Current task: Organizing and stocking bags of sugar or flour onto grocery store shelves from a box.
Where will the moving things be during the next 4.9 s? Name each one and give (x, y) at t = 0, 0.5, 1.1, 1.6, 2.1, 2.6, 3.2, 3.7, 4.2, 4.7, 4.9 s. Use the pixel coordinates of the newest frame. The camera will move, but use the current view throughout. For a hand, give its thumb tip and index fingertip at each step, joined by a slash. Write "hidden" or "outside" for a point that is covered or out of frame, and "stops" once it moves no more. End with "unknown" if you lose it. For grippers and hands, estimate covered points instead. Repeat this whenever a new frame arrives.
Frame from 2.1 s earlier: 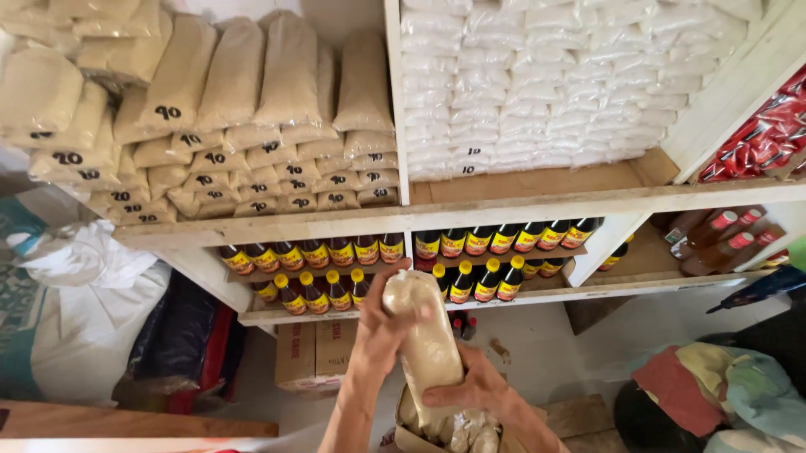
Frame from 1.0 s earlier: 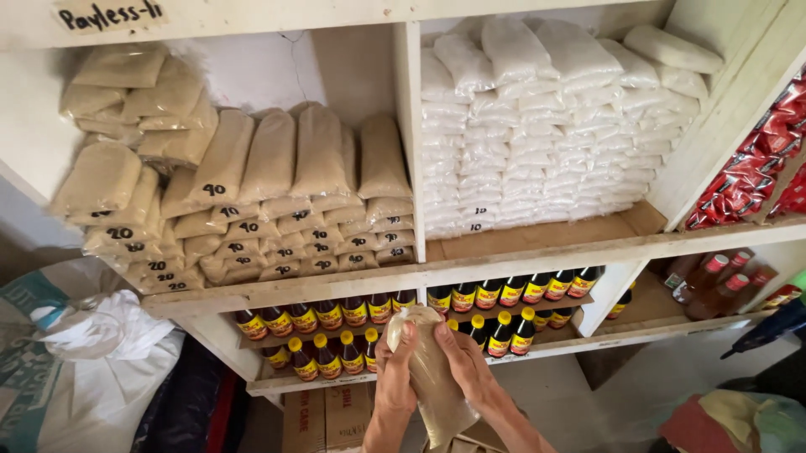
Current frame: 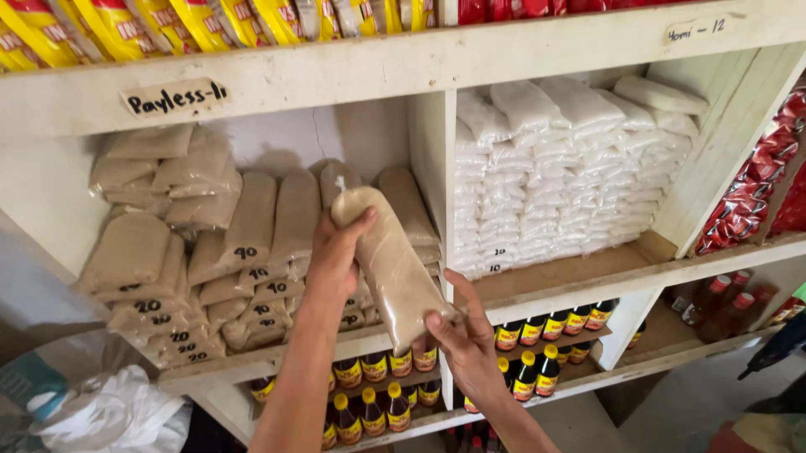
clear bag of brown sugar: (393, 267) (390, 207) (396, 200) (393, 191) (389, 190) (404, 276) (415, 321) (390, 272) (393, 196) (398, 183) (398, 184)
left hand: (373, 212)/(354, 197) (373, 163)/(357, 143) (375, 159)/(363, 139) (375, 152)/(361, 134) (375, 160)/(366, 139) (359, 247)/(396, 229) (371, 285)/(390, 263) (373, 263)/(367, 228) (382, 174)/(372, 154) (384, 140)/(354, 141) (385, 147)/(363, 139)
right hand: (431, 319)/(433, 281) (400, 245)/(404, 217) (401, 253)/(404, 211) (395, 246)/(374, 203) (402, 246)/(369, 227) (365, 271)/(372, 207) (379, 295)/(389, 236) (411, 322)/(377, 304) (409, 244)/(384, 208) (396, 219)/(381, 184) (395, 229)/(376, 186)

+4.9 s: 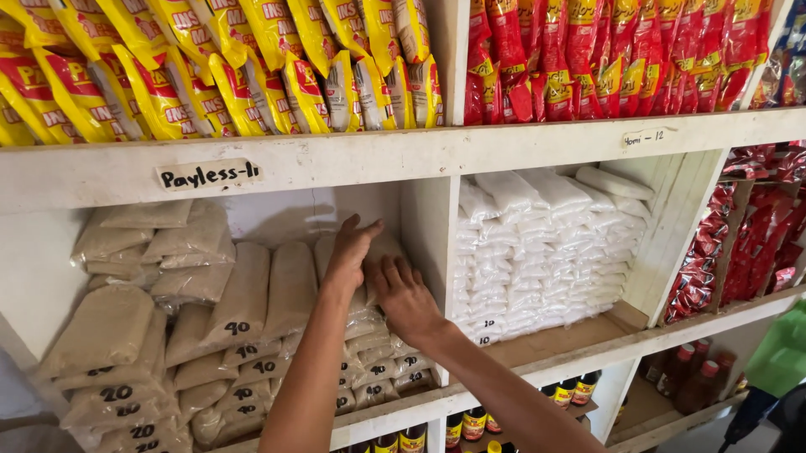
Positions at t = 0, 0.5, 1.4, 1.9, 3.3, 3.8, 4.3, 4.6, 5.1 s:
clear bag of brown sugar: (385, 259) (383, 269) (385, 275) (385, 280) (385, 280) (385, 280) (385, 280) hidden hidden
left hand: (381, 223)/(357, 216) (366, 303)/(368, 261) (385, 335)/(375, 287) (386, 326)/(379, 289) outside unknown
right hand: (392, 302)/(376, 259) (393, 333)/(373, 280) (405, 336)/(395, 300) (423, 360)/(423, 353) unknown

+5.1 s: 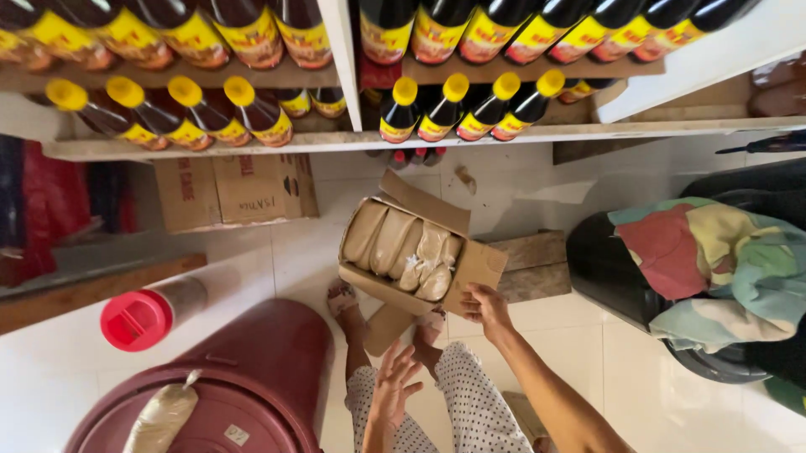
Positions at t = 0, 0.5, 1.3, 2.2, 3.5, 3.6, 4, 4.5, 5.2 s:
clear bag of brown sugar: (416, 260) (416, 260) (415, 248) (404, 261) (407, 402) (411, 435) outside outside outside
left hand: (408, 357)/(396, 340) (396, 356)/(406, 342) (406, 371)/(415, 353) (403, 363)/(414, 346) (414, 387)/(403, 346) (417, 417)/(403, 356) outside/(482, 382) (409, 431)/(499, 381) outside/(545, 440)
right hand: (476, 286)/(468, 285) (428, 268)/(426, 264) (398, 235)/(399, 218) (416, 274)/(420, 258) (406, 436)/(402, 398) outside/(407, 412) outside/(437, 417) outside/(534, 423) outside/(514, 426)

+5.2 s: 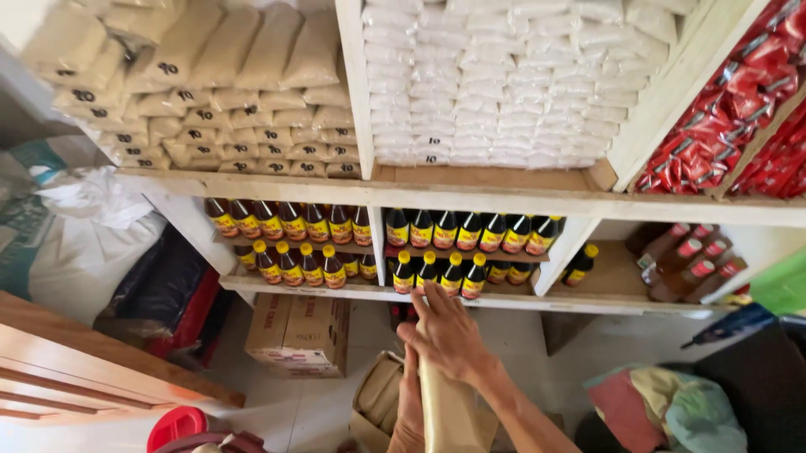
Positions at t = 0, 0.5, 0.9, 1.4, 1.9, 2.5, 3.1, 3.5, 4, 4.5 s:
clear bag of brown sugar: (447, 390) (442, 397) (452, 401) (429, 397) (417, 374) (387, 335) (299, 239) (267, 133) (321, 60) (348, 44)
left hand: (406, 341)/(445, 325) (406, 358)/(467, 370) (449, 422)/(465, 384) (440, 406)/(441, 378) (423, 377)/(418, 345) (388, 328)/(392, 310) (277, 220)/(288, 209) (244, 100)/(257, 91) (320, 15)/outside (353, 10)/outside
right hand: (401, 326)/(418, 286) (406, 334)/(423, 341) (413, 328)/(425, 328) (410, 340)/(407, 326) (393, 340)/(398, 302) (400, 319)/(396, 289) (322, 315)/(317, 260) (298, 194)/(259, 158) (318, 105)/(297, 65) (327, 98)/(308, 61)

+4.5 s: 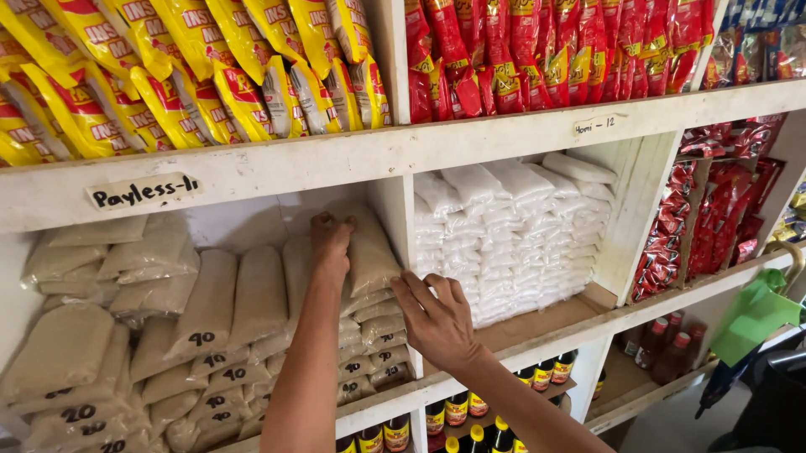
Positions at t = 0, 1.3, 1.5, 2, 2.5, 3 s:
left hand: (354, 221)/(331, 213) (389, 297)/(384, 252) (388, 307)/(380, 257) (394, 299)/(384, 260) (392, 304)/(375, 265) (346, 337)/(305, 312)
right hand: (411, 304)/(396, 279) (415, 356)/(396, 344) (419, 361)/(404, 349) (420, 387)/(402, 373) (422, 381)/(410, 370) (443, 399)/(436, 385)

